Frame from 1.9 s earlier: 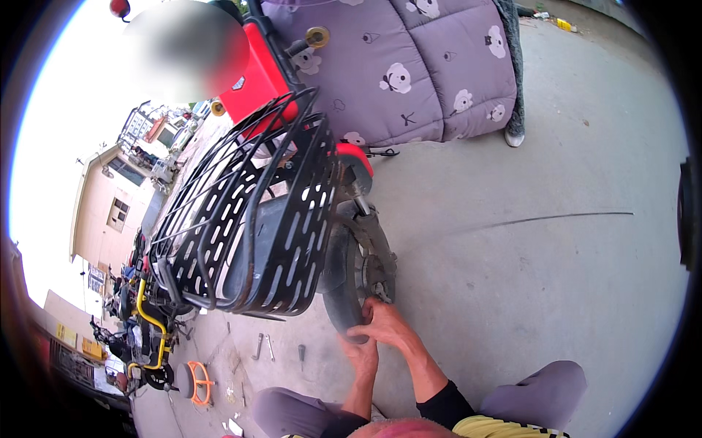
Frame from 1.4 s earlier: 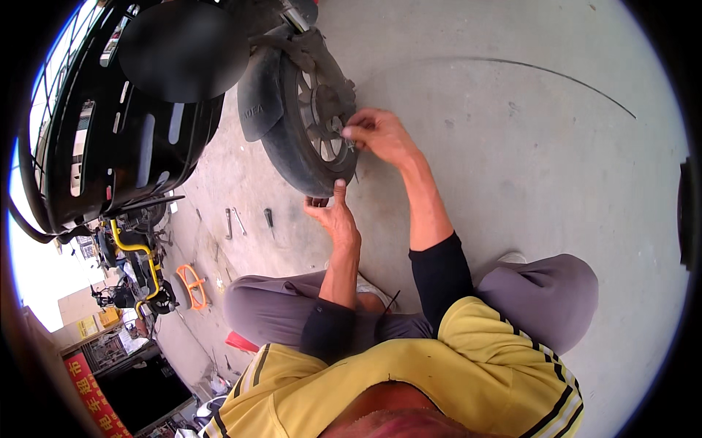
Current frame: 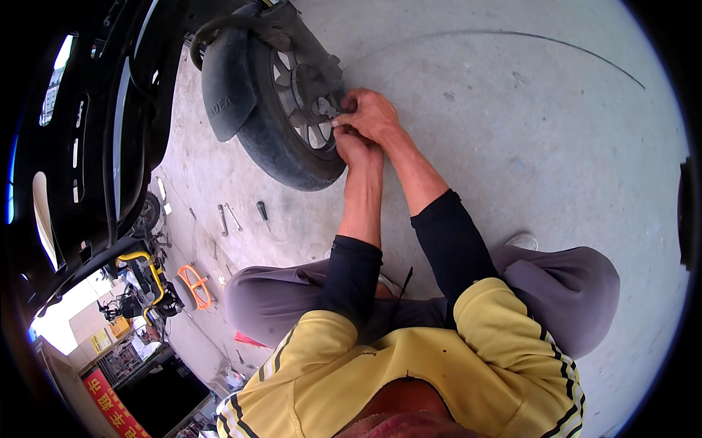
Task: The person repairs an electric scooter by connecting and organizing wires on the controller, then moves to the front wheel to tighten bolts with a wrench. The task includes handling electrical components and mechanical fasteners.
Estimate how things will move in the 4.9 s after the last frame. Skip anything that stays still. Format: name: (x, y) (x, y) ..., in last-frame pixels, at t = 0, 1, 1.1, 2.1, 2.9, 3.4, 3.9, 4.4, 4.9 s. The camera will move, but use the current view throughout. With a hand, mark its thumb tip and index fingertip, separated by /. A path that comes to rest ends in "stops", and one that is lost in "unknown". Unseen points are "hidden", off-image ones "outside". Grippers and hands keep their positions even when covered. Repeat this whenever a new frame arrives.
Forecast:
long thin brake cable: (499, 32) (497, 33) (498, 34) (363, 60) (368, 59) stops
left hand: (340, 120)/(349, 105) (344, 131)/(358, 130) (346, 133)/(361, 133) (332, 120)/(334, 106) stops
right hand: (335, 125)/(347, 109) (335, 126)/(346, 106) (336, 126)/(347, 106) (333, 125)/(326, 135) (330, 128)/(323, 133) (337, 126)/(330, 133) stops

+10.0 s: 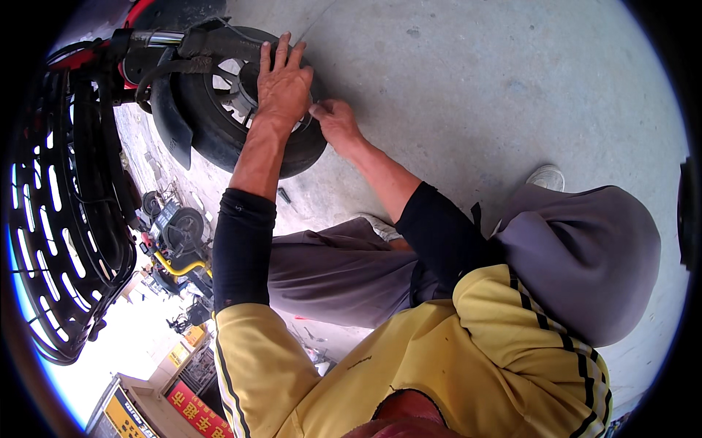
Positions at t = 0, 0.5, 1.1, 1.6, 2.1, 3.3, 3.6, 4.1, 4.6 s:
long thin brake cable: (313, 25) (313, 25) (315, 23) (304, 34) (293, 18) (296, 27) (296, 27) (309, 11) (306, 12)
small brake adjuster nut: (314, 111) (319, 110) hidden hidden hidden hidden (365, 105) stops
left hand: (294, 91)/(304, 82) (298, 94)/(303, 81) (296, 91)/(304, 82) outside/(232, 426) (234, 435)/(223, 413) (189, 426)/(186, 410) (270, 270)/(252, 231) (297, 156)/(290, 153) (295, 156)/(289, 157)
right hand: (307, 110)/(314, 106) (312, 107)/(316, 108) (332, 100)/(336, 98) (304, 69)/(307, 75) (279, 24)/(282, 27) (303, 86)/(302, 84) (306, 101)/(308, 96) (292, 49)/(295, 55) (287, 41)/(289, 43)

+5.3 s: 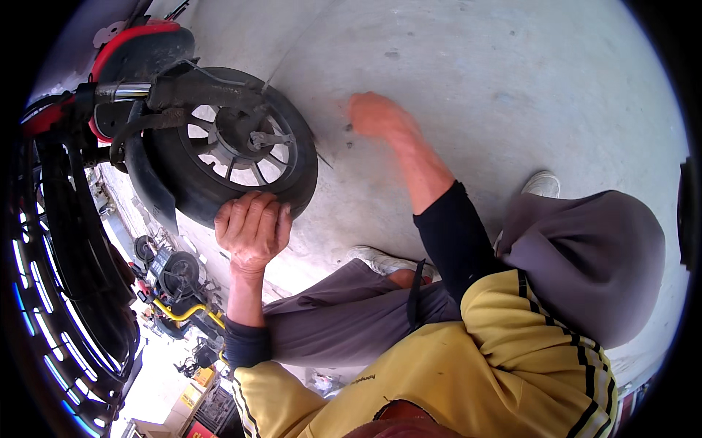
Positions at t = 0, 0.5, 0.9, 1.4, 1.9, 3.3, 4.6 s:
long thin brake cable: (288, 51) (298, 42) (271, 33) outside outside hidden outside
right hand: (360, 117)/(356, 112) (261, 84)/(274, 88) (283, 13)/(288, 17) outside outside (264, 49)/(268, 48) outside

